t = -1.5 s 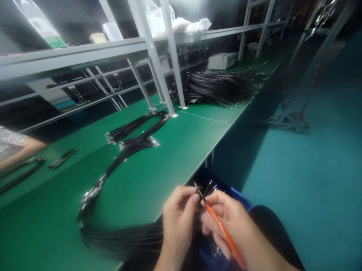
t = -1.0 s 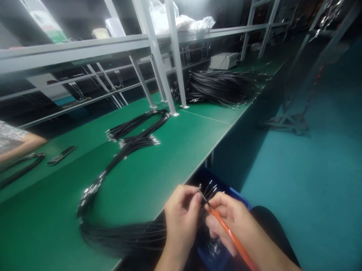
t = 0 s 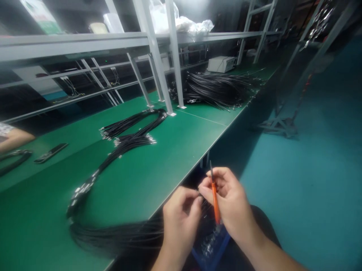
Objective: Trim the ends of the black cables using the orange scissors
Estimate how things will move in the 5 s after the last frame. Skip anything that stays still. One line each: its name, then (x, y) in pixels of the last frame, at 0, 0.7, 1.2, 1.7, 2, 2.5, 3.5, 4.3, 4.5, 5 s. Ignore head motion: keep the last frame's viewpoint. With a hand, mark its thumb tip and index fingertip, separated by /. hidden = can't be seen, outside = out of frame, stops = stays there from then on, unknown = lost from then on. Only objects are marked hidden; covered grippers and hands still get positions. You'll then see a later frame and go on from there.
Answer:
orange scissors: (215, 197) (215, 203) (224, 215) (222, 212) (223, 219) (221, 218) (221, 220) (221, 220) (225, 224) (216, 195)
bundle of black cables: (76, 202) (74, 204) (71, 206) (70, 206) (69, 207) (67, 209) (65, 210) stops
left hand: (196, 199)/(197, 203) (193, 198)/(192, 204) (188, 200)/(187, 207) (189, 199)/(188, 207) (186, 199)/(186, 204) (186, 202)/(186, 208) (185, 201)/(185, 206) (188, 200)/(187, 207) (186, 198)/(187, 203) (195, 206)/(194, 208)
right hand: (195, 189)/(204, 179) (196, 197)/(203, 184) (216, 221)/(204, 219) (209, 213)/(201, 215) (211, 227)/(201, 221) (209, 219)/(200, 223) (208, 220)/(200, 220) (197, 225)/(201, 218) (199, 227)/(203, 213) (193, 190)/(201, 174)

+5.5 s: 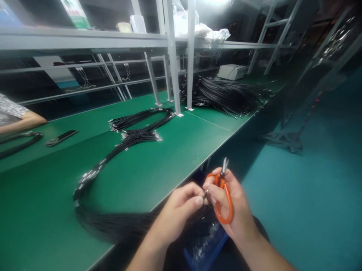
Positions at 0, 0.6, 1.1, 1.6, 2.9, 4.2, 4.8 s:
orange scissors: (222, 193) (219, 200) (237, 209) (228, 216) (237, 200) (222, 187) (273, 197)
left hand: (202, 199)/(202, 205) (199, 198)/(197, 205) (194, 193)/(193, 201) (194, 196)/(194, 201) (198, 197)/(202, 200) (198, 194)/(198, 184) (188, 186)/(188, 183)
right hand: (206, 186)/(213, 176) (200, 199)/(210, 181) (219, 218)/(210, 197) (219, 215)/(204, 213) (214, 192)/(221, 179) (208, 177)/(218, 170) (251, 183)/(258, 175)

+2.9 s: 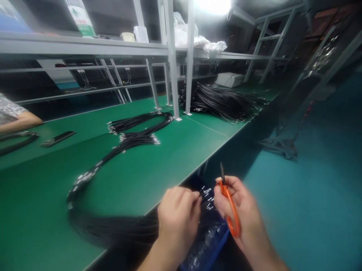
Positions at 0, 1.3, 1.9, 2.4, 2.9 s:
orange scissors: (229, 203) (216, 191) (264, 200) (273, 215) (301, 220)
bundle of black cables: (76, 190) (78, 192) (78, 192) (86, 195) (118, 202)
left hand: (193, 200)/(196, 203) (193, 197)/(194, 188) (184, 189)/(184, 186) (119, 241)/(135, 215) (172, 204)/(177, 202)
right hand: (208, 195)/(215, 182) (203, 180)/(212, 174) (243, 187)/(251, 179) (251, 204)/(255, 195) (275, 201)/(279, 194)

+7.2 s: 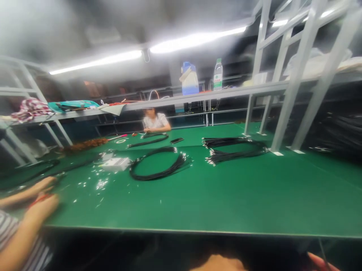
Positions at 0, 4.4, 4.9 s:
bundle of black cables: (255, 148) (248, 167) (277, 205)

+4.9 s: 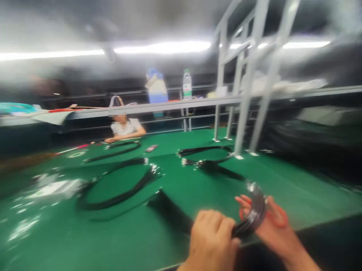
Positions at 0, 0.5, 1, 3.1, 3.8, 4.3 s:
bundle of black cables: (232, 230) outside outside (164, 200) (171, 203) (171, 202)

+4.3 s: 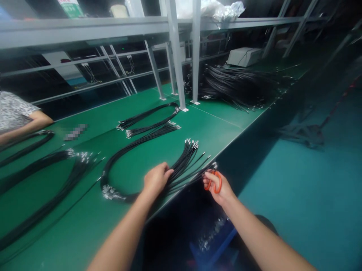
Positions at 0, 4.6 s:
left hand: (168, 173)/(165, 173) (129, 176)/(124, 172)

